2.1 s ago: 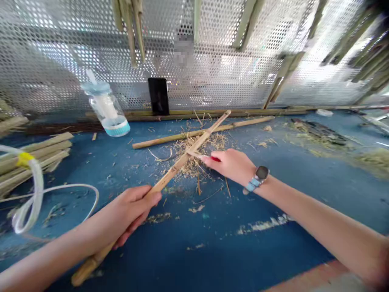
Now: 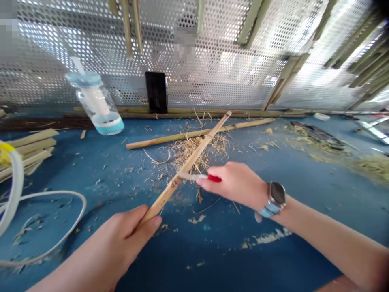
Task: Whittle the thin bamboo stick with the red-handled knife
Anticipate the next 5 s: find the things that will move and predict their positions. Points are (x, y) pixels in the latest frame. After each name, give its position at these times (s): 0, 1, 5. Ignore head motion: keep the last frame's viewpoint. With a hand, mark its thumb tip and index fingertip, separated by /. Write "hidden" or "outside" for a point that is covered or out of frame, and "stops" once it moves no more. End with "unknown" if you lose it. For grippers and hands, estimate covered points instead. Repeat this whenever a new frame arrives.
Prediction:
red-handled knife: (209, 178) (222, 163) (231, 140)
left hand: (166, 217)/(147, 241) (164, 220)/(140, 245) unknown
right hand: (200, 175)/(224, 183) (210, 165)/(232, 175) (216, 144)/(231, 153)

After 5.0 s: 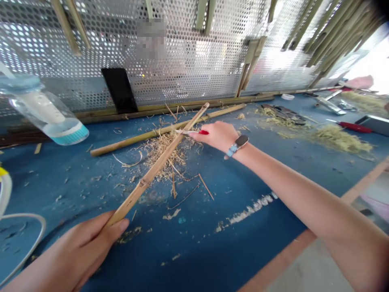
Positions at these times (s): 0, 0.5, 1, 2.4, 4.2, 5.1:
thin pale bamboo stick: hidden hidden hidden (151, 171) (150, 172) (145, 179)
red-handled knife: (201, 132) (225, 124) (214, 132) (218, 130) (181, 165) (188, 159)
right hand: (187, 139)/(205, 145) (215, 107)/(221, 129) (205, 134)/(216, 132) (216, 128)/(220, 129) (168, 173)/(182, 175) (177, 165)/(190, 160)

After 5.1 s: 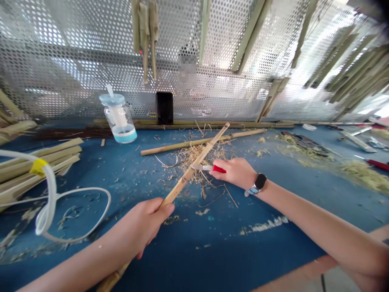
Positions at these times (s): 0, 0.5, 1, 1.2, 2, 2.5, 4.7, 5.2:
red-handled knife: (215, 168) (215, 158) (214, 167) (245, 144) (241, 145) (228, 151) (216, 167) (218, 166)
left hand: (172, 203)/(160, 223) (171, 201)/(161, 223) (175, 206)/(159, 228) (176, 207)/(161, 229) (172, 213)/(159, 233) (175, 215)/(160, 234) unknown
right hand: (207, 171)/(215, 169) (209, 163)/(219, 165) (207, 169)/(218, 170) (232, 144)/(243, 152) (231, 144)/(241, 154) (218, 155)/(232, 161) (208, 168)/(222, 171) (211, 166)/(224, 169)

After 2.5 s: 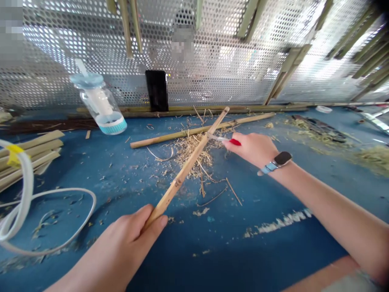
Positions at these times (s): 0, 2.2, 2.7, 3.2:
red-handled knife: (231, 141) (216, 160) (219, 158) (212, 169)
right hand: (219, 147)/(235, 153) (208, 162)/(224, 164) (211, 159)/(226, 161) (203, 171)/(219, 173)

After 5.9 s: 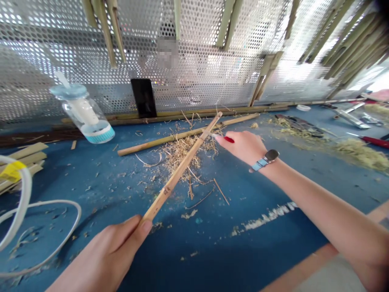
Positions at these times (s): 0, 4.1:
red-handled knife: (226, 139) (209, 151)
left hand: (150, 222)/(146, 244) (158, 222)/(140, 247)
right hand: (217, 139)/(232, 148) (202, 153)/(212, 152)

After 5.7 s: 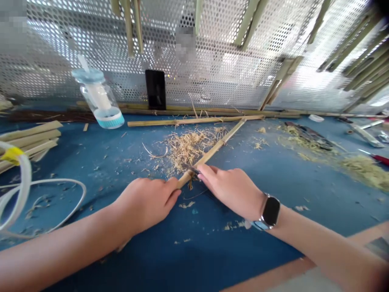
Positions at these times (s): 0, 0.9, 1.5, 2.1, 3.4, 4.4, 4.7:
red-handled knife: (199, 173) (211, 178) (212, 180) (212, 181) (214, 178) stops
left hand: (176, 190)/(169, 192) (175, 194)/(165, 197) (175, 195)/(164, 198) (173, 193)/(164, 198) (171, 202)/(167, 206) (176, 203)/(173, 199) (170, 202)/(165, 205)
right hand: (203, 173)/(203, 170) (207, 181)/(210, 180) (206, 178)/(220, 187) (205, 182)/(219, 190) (203, 178)/(223, 187) stops

